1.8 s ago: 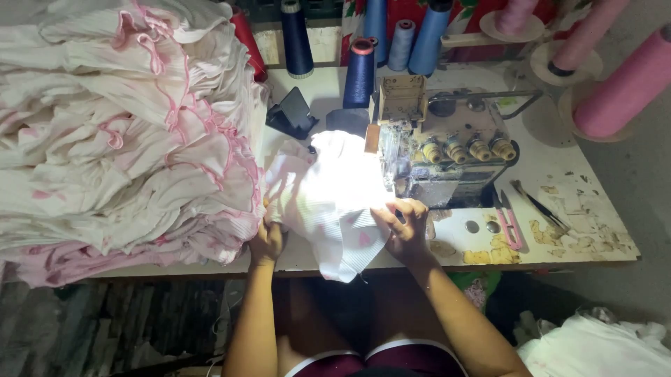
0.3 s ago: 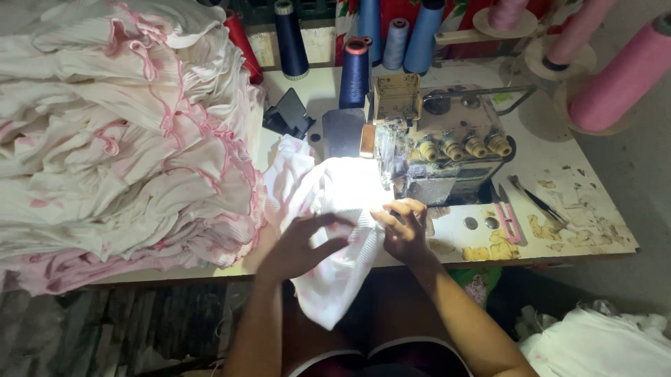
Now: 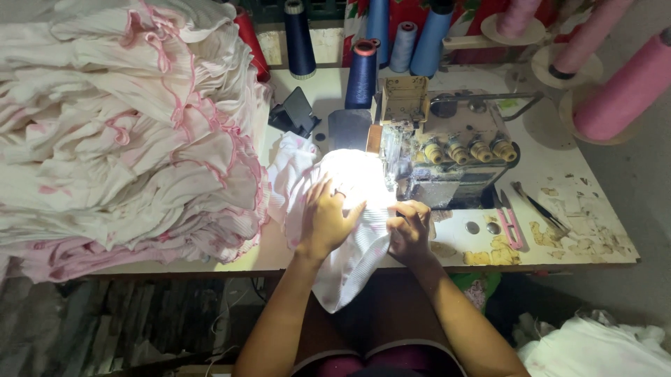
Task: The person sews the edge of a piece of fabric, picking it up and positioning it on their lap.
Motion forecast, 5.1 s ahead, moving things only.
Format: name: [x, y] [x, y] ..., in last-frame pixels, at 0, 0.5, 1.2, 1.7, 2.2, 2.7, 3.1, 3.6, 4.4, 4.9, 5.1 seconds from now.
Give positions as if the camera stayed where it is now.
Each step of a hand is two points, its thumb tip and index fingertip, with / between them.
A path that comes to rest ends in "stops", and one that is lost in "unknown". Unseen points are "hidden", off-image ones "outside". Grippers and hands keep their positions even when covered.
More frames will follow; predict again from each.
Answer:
white ribbed garment with pink prints: [344, 215] [344, 210] [337, 198] [336, 195] [330, 191] [336, 214] [337, 206] [339, 206] [339, 196] [340, 190] [333, 183]
left hand: [369, 202]/[347, 196] [354, 188]/[340, 152] [360, 190]/[344, 182] [299, 194]/[293, 192] [284, 203]/[283, 213] [292, 256]/[310, 202] [279, 204]/[278, 211] [294, 213]/[290, 206] [282, 209]/[278, 198] [292, 191]/[277, 184] [357, 210]/[352, 190]
right hand: [387, 220]/[389, 228] [383, 216]/[380, 218] [382, 219]/[374, 214] [382, 222]/[376, 213] [375, 228]/[374, 211] [374, 225]/[370, 213] [384, 218]/[377, 211] [390, 211]/[382, 205] [375, 228]/[379, 209] [388, 219]/[378, 210] [388, 221]/[379, 214]

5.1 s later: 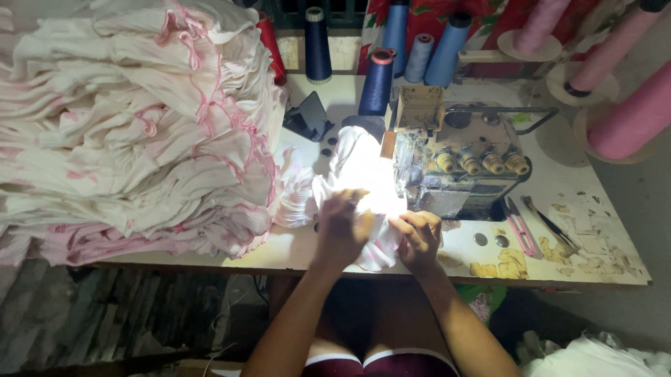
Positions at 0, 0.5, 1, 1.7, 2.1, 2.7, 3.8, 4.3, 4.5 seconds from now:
white ribbed garment with pink prints: [346, 186] [339, 185] [328, 171] [327, 179] [334, 176] [326, 197] [296, 190] [299, 197] [306, 207]
pink thread snips: [521, 228] [521, 228] [526, 223] [363, 164] [357, 192] [406, 260] [286, 230] [292, 234] [310, 228]
left hand: [369, 213]/[365, 193] [402, 208]/[378, 185] [368, 183]/[372, 147] [358, 186]/[355, 164] [378, 211]/[370, 193] [290, 113]/[287, 115] [301, 231]/[287, 215] [278, 241]/[283, 214] [284, 232]/[287, 211]
right hand: [398, 227]/[390, 220] [492, 224]/[498, 218] [547, 245]/[553, 240] [405, 192]/[408, 185] [419, 210]/[425, 201] [441, 246]/[429, 257] [349, 208]/[345, 210] [350, 211]/[352, 205] [364, 206]/[363, 197]

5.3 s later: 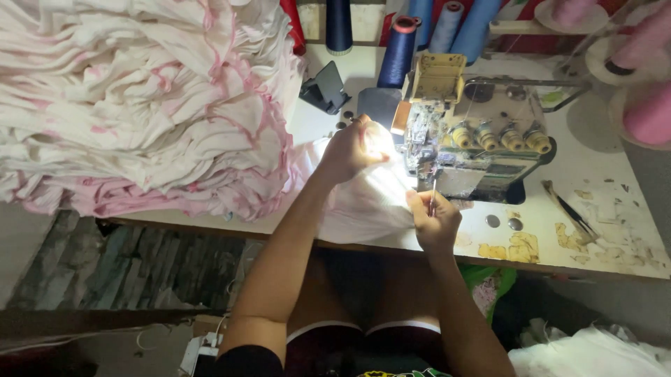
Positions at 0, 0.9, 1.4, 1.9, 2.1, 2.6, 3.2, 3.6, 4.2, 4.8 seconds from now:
white ribbed garment with pink prints: [362, 194] [377, 198] [377, 194] [373, 189] [367, 185] [368, 177] [342, 173] [340, 170] [345, 169] [346, 177]
pink thread snips: [432, 201] [446, 192] [447, 191] [440, 198] [455, 193] [424, 215] [421, 227] [423, 226] [426, 215] [414, 234]
left hand: [387, 163]/[372, 137] [409, 156]/[408, 150] [393, 155]/[398, 135] [383, 168]/[374, 164] [393, 170]/[385, 167] [354, 197]/[371, 170] [404, 171]/[393, 165] [403, 168]/[391, 160] [398, 161]/[390, 138] [402, 187]/[388, 186]
right hand: [410, 195]/[412, 205] [424, 194]/[430, 191] [429, 190]/[435, 187] [420, 188]/[428, 184] [427, 180]/[441, 169] [409, 197]/[411, 196] [415, 207]/[414, 208] [415, 201]/[415, 206] [415, 194]/[418, 195] [408, 220]/[397, 211]

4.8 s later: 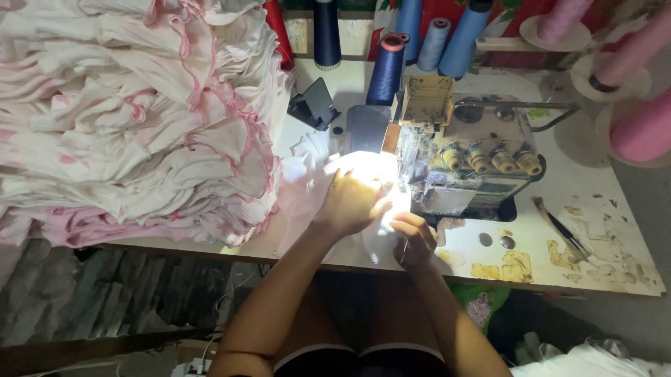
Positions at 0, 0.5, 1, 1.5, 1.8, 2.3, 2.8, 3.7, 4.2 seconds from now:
white ribbed garment with pink prints: [335, 191] [333, 192] [347, 193] [352, 193] [357, 196] [351, 180] [355, 186] [363, 203] [362, 195]
pink thread snips: [405, 247] [404, 234] [410, 232] [412, 235] [411, 239] [408, 237] [410, 234] [422, 222] [424, 223]
left hand: [392, 200]/[378, 199] [377, 184]/[372, 181] [380, 199]/[359, 178] [344, 217]/[333, 214] [362, 263]/[353, 218] [304, 179]/[311, 159] [332, 191]/[329, 166] [388, 268]/[386, 267] [395, 246]/[389, 251]
right hand: [398, 233]/[387, 224] [397, 214]/[394, 212] [399, 213]/[395, 209] [395, 217]/[395, 215] [385, 225]/[390, 225] [380, 226]/[392, 227] [384, 222]/[395, 221] [406, 211]/[412, 199] [416, 220]/[422, 196]

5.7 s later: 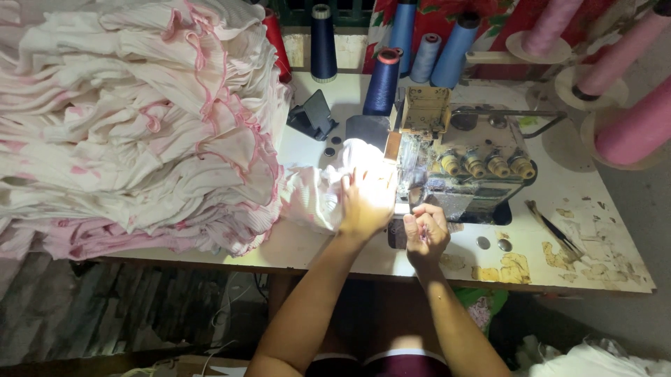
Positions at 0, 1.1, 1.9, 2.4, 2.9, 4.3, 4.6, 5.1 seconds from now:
white ribbed garment with pink prints: [341, 188] [353, 139] [310, 212] [297, 228] [298, 228] [355, 224] [367, 213] [369, 207]
pink thread snips: [423, 232] hidden hidden [343, 264] [333, 262] [427, 222] [426, 201] [432, 193]
left hand: [389, 188]/[383, 184] [321, 88]/[322, 85] [292, 255]/[277, 248] [264, 254]/[259, 254] [304, 295]/[273, 277] [359, 194]/[339, 148] [384, 176]/[364, 141] [382, 174]/[381, 162]
right hand: [407, 215]/[414, 233] [400, 219]/[402, 235] [328, 272]/[314, 260] [344, 270]/[336, 254] [321, 262]/[322, 262] [394, 228]/[399, 225] [393, 201]/[400, 211] [406, 194]/[417, 197]

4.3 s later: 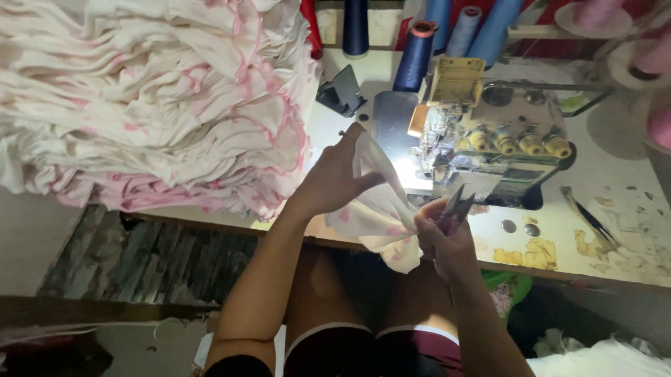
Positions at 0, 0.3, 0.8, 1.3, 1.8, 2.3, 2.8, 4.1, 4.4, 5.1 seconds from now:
white ribbed garment with pink prints: [377, 209] [390, 199] [394, 194] [396, 195] [394, 198] [393, 194] [385, 188] [371, 161] [372, 158] [373, 176]
pink thread snips: [453, 212] [454, 191] [462, 182] [469, 185] [468, 187] [461, 197] hidden [440, 224] [439, 223] [422, 235]
left hand: [383, 178]/[365, 131] [411, 162]/[393, 125] [409, 160]/[409, 147] [422, 151]/[421, 142] [412, 152]/[416, 128] [395, 177]/[388, 174] [398, 229]/[400, 183] [402, 174]/[400, 180] [408, 162]/[406, 164] [404, 182]/[393, 175]
right hand: [418, 216]/[423, 213] [419, 189]/[425, 199] [433, 182]/[444, 186] [444, 185]/[455, 188] [445, 185]/[454, 183] [430, 191]/[448, 174] [424, 203]/[425, 201] [433, 198]/[430, 198] [432, 196]/[429, 194] [418, 213]/[408, 209]

